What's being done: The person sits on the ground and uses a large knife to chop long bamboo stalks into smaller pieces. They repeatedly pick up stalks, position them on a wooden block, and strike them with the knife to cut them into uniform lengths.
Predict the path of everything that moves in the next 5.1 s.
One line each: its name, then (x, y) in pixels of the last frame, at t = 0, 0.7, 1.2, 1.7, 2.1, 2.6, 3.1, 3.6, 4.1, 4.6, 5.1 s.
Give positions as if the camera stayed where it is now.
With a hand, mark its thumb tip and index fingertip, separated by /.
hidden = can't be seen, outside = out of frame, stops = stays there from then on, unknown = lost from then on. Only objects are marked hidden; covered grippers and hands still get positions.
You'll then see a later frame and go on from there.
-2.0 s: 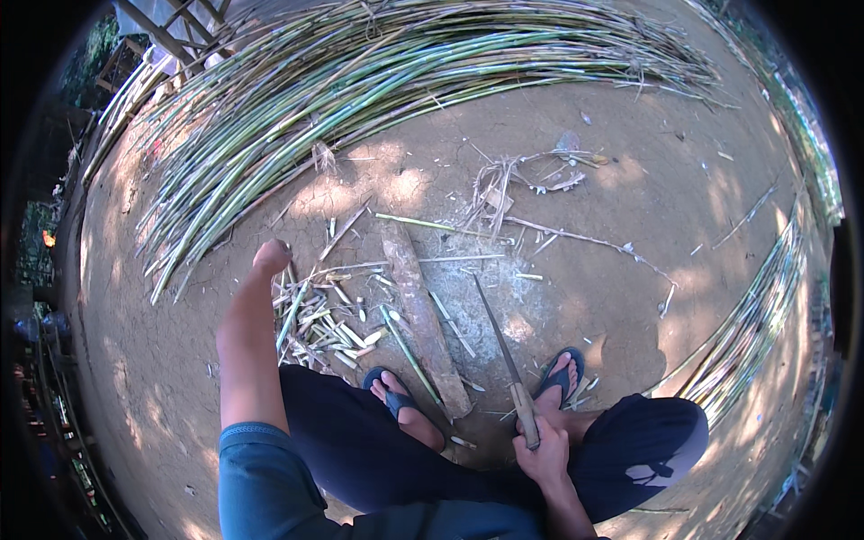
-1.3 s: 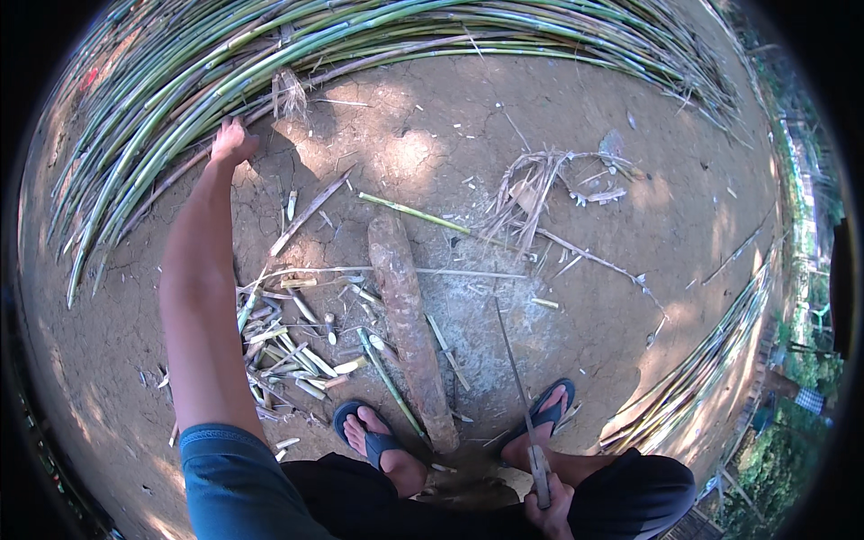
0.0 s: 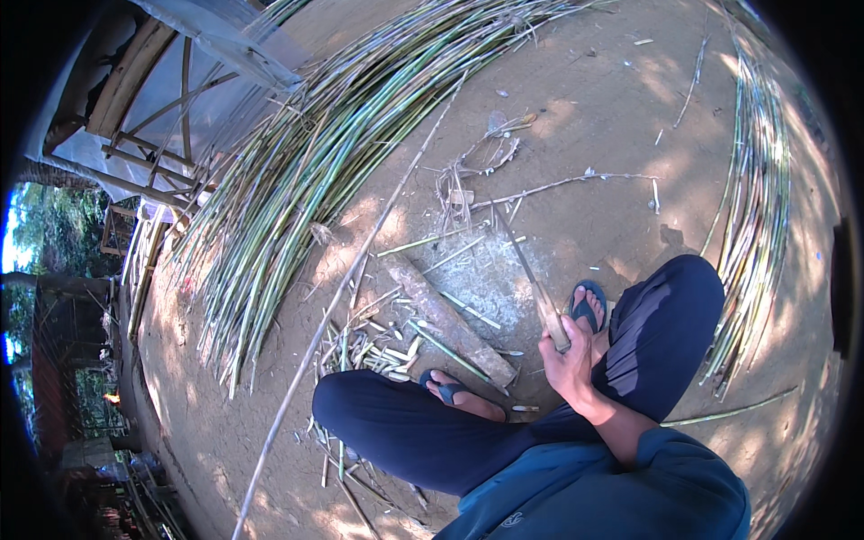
hand saw with wooden handle: (532, 281) (423, 219) (329, 426) (618, 52) (587, 133) (566, 156) (494, 249) (491, 342) stops
long pinkish-brown bamboo stalk: (348, 277) (373, 322) (426, 309) (424, 231) (469, 182) (521, 207) (525, 200) (539, 193) stops
left hand: outside outside outside (238, 480)/(242, 489) (441, 221)/(431, 208) (417, 350)/(386, 335) (430, 310)/(425, 312) (448, 301)/(441, 302) (440, 302)/(430, 303) stops
right hand: (546, 332)/(552, 328) (400, 231)/(406, 231) (347, 492)/(339, 433) (570, 61)/(586, 77) (577, 147)/(574, 158) (566, 187)/(566, 193) (510, 302)/(521, 298) (523, 380)/(535, 386) (525, 385)/(539, 392) (524, 384)/(544, 393) (519, 377)/(531, 382)

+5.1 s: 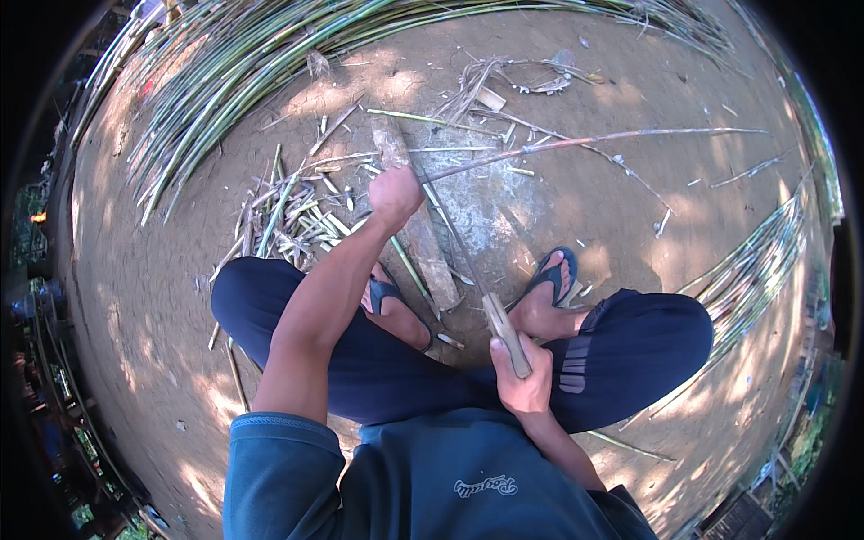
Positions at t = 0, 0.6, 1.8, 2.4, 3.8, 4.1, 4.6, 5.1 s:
hand saw with wooden handle: (474, 273) (463, 204) (480, 224) (472, 258) (461, 237) (458, 228) (484, 257) (467, 194)
long pinkish-brown bamboo stalk: (578, 140) (592, 148) (604, 163) (585, 138) (590, 151) (589, 144) (598, 142) (600, 139)
left hand: (413, 186)/(406, 188) (427, 195)/(420, 194) (449, 205)/(443, 205) (412, 182)/(407, 182) (418, 191)/(415, 188) (414, 179)/(412, 177) (423, 179)/(419, 177) (426, 175)/(423, 173)
right hand: (490, 321)/(498, 331) (481, 291)/(486, 298) (496, 296)/(500, 310) (494, 315)/(496, 308) (481, 296)/(485, 299) (485, 303)/(489, 308) (498, 305)/(499, 302) (495, 293)/(498, 297)

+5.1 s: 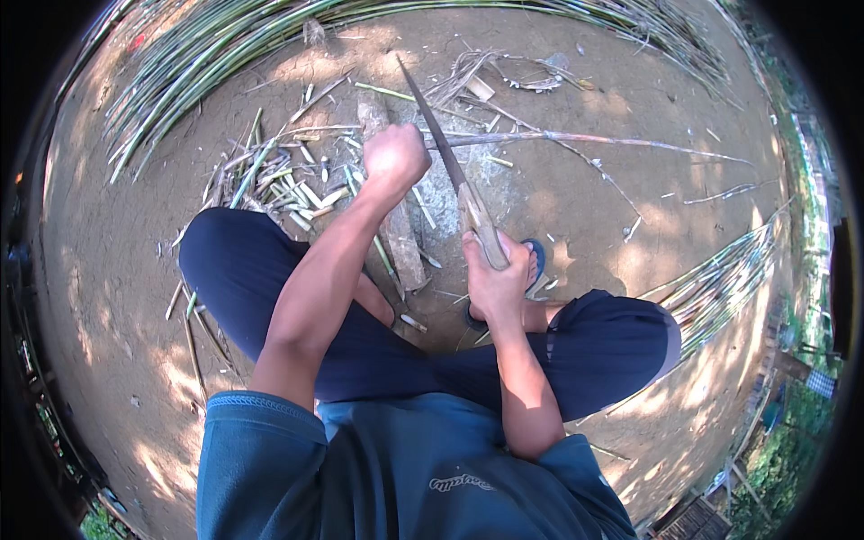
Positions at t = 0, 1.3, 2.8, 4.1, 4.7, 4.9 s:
hand saw with wooden handle: (454, 170) (479, 223) (464, 182) (479, 181) (481, 230) (463, 189)
long pinkish-brown bamboo stalk: (587, 138) (581, 140) (588, 144) (598, 165) (589, 156) (593, 161)
left hand: (410, 150)/(406, 149) (417, 158)/(418, 156) (418, 160)/(416, 159) (431, 172)/(433, 173) stops
right hand: (472, 271)/(474, 276) (491, 280)/(493, 283) (485, 281)/(485, 281) (488, 267)/(488, 275) (492, 276)/(492, 276) (484, 270)/(484, 273)

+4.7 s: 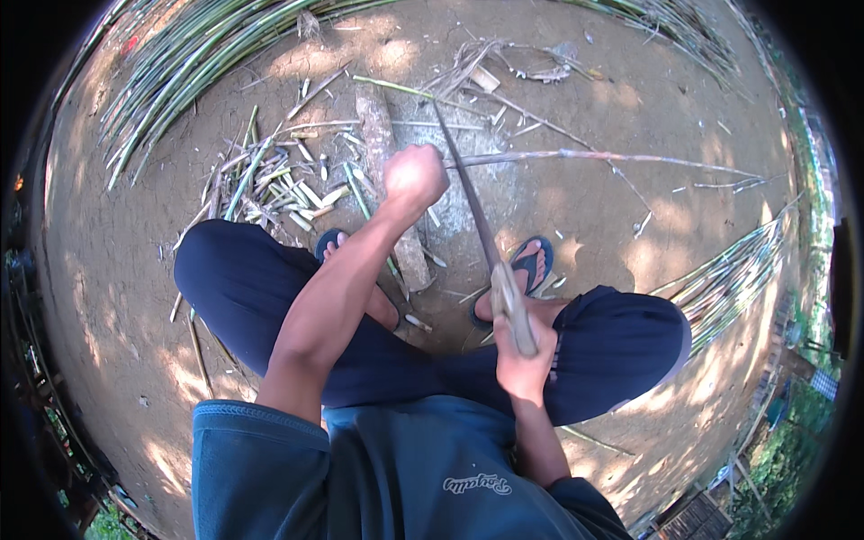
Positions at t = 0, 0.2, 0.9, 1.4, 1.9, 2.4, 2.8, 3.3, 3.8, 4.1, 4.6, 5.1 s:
hand saw with wooden handle: (486, 236) (466, 192) (474, 225) (711, 227) (686, 232) (701, 244) (713, 259) (702, 234) (705, 232) (706, 262) (686, 225) (673, 342)
long pinkish-brown bamboo stalk: (601, 155) (605, 161) (623, 175) (623, 175) (692, 227) (742, 270) (757, 305) (746, 259) (746, 259) (746, 259) (743, 260) (732, 330)
left hand: (430, 172)/(431, 169) (430, 172)/(431, 171) (408, 135)/(406, 136) (394, 172)/(373, 150) (510, 253)/(502, 241) (600, 264)/(587, 254) (697, 301)/(682, 256) (482, 246)/(479, 246) (457, 239)/(456, 239) (461, 239)/(458, 239) (450, 232)/(448, 232) (457, 235)/(455, 235)
right hand: (497, 285)/(497, 286) (489, 279)/(489, 281) (493, 285)/(492, 279) (673, 301)/(660, 297) (648, 309)/(643, 300) (654, 336)/(646, 341) (661, 341)/(653, 349) (677, 335)/(665, 344) (708, 247)/(713, 247) (711, 271)/(718, 267) (696, 243)/(698, 237) (683, 361)/(685, 359)

